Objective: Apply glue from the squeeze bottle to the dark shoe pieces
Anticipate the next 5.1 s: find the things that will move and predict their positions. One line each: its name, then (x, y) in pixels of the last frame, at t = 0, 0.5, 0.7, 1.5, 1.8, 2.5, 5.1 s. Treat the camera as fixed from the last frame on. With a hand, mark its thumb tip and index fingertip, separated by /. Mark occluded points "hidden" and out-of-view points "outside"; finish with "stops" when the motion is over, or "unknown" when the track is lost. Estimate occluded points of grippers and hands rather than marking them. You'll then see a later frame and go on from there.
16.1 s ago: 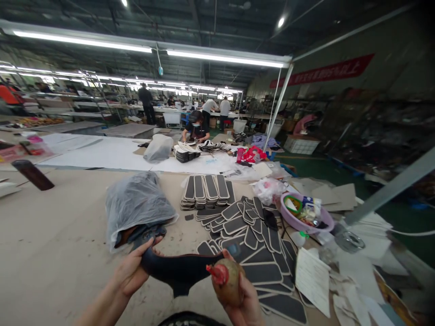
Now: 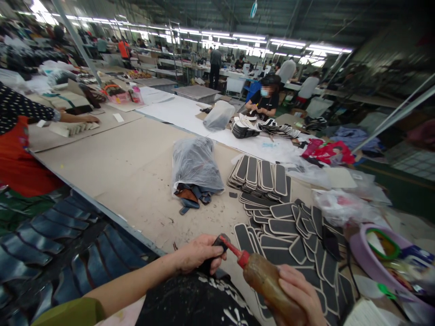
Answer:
amber glue squeeze bottle with red nozzle: (266, 282) (288, 286) (281, 285) (280, 285) (267, 294) (271, 282) hidden
dark curved leather shoe piece: (215, 253) (180, 232) (187, 221) (211, 231) (215, 234) (212, 234) (245, 231)
left hand: (226, 250)/(223, 257) (214, 249)/(223, 250) (211, 242)/(223, 239) (213, 240)/(224, 237) (211, 239)/(223, 236) (207, 238)/(219, 236) (250, 234)/(250, 242)
right hand: (270, 294)/(280, 282) (292, 300)/(303, 283) (285, 297)/(293, 282) (281, 294)/(290, 280) (275, 307)/(279, 289) (275, 294)/(282, 280) unknown

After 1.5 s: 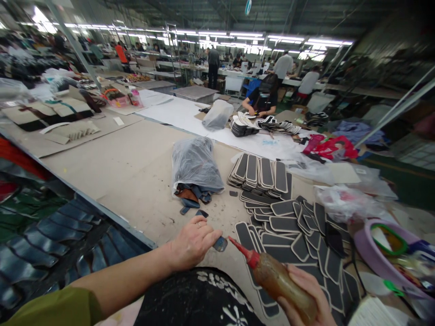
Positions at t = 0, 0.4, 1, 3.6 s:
amber glue squeeze bottle with red nozzle: (277, 282) (264, 290) (268, 279) hidden
dark curved leather shoe piece: (208, 229) (212, 232) (209, 232) (240, 228)
left hand: (209, 238)/(221, 235) (208, 237)/(220, 234) (204, 237)/(216, 234) (245, 231)/(246, 239)
right hand: (279, 290)/(287, 276) (272, 304)/(276, 285) (273, 291)/(280, 276) unknown

